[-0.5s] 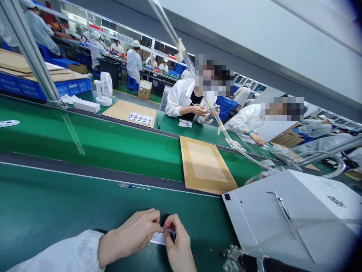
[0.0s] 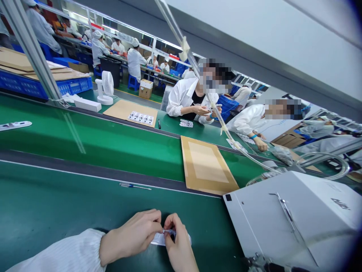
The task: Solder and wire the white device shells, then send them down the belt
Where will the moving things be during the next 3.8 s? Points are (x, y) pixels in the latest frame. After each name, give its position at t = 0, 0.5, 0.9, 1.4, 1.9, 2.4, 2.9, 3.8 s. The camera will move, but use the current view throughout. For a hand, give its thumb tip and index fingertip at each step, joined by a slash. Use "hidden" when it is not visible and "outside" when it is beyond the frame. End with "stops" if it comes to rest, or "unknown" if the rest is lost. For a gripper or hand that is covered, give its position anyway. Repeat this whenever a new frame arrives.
right hand: (167, 233)/(164, 230) (166, 234)/(163, 231) (167, 232)/(163, 230) (161, 236)/(157, 236) (163, 230)/(162, 238) (166, 229)/(164, 236) (165, 233)/(163, 240) (165, 234)/(162, 239)

